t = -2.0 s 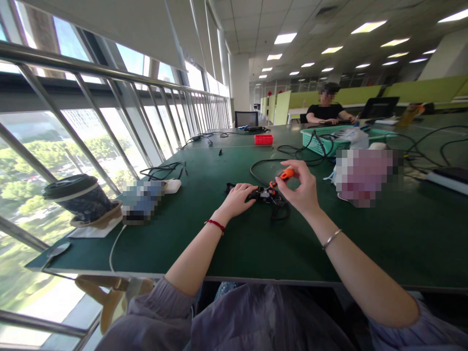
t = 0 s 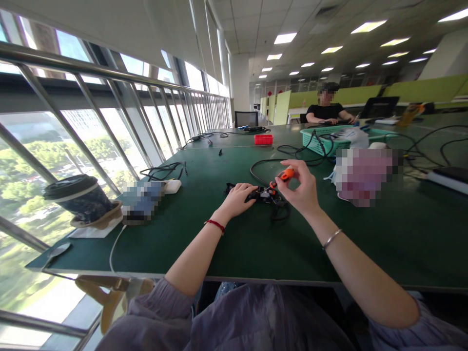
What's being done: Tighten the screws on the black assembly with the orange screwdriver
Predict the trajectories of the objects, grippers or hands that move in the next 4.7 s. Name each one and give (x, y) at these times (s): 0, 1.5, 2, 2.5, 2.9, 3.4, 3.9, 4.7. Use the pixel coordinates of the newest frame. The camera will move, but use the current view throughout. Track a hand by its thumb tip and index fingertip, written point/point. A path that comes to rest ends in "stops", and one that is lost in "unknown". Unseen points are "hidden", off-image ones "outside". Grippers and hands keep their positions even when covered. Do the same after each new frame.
orange screwdriver: (282, 178) (285, 182) (286, 181) (286, 181) (288, 183) (288, 182) (292, 184) (294, 183)
right hand: (277, 180)/(280, 167) (278, 179)/(281, 171) (277, 179)/(281, 172) (278, 179)/(281, 170) (278, 178)/(281, 172) (279, 177)/(280, 177) (288, 178)/(289, 183) (291, 176)/(291, 181)

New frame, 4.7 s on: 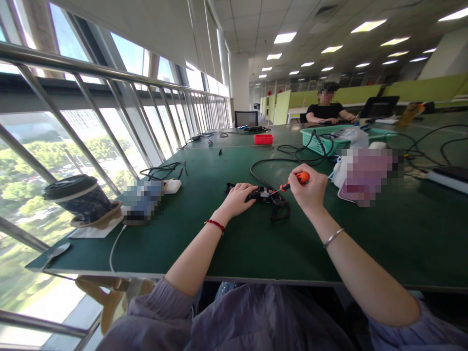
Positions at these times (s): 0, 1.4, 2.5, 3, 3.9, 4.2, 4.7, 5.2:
right hand: (291, 175)/(291, 180) (294, 174)/(298, 172) (283, 172)/(289, 168) (284, 171)/(287, 175) (286, 176)/(287, 168) (285, 176)/(286, 170) stops

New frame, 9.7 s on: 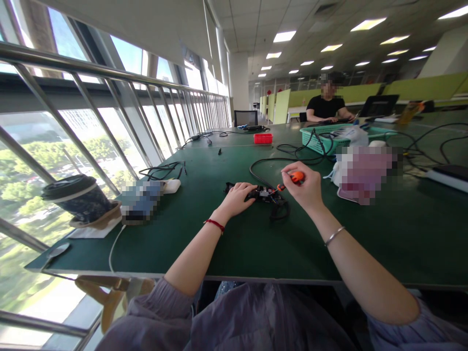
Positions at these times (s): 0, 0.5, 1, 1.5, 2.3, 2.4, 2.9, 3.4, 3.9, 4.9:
right hand: (283, 176)/(283, 175) (283, 176)/(283, 174) (284, 177)/(284, 168) (283, 177)/(284, 165) (282, 174)/(284, 170) (281, 175)/(284, 166) (281, 175)/(283, 169) (281, 175)/(283, 173) (281, 176)/(282, 171) (283, 178)/(282, 167)

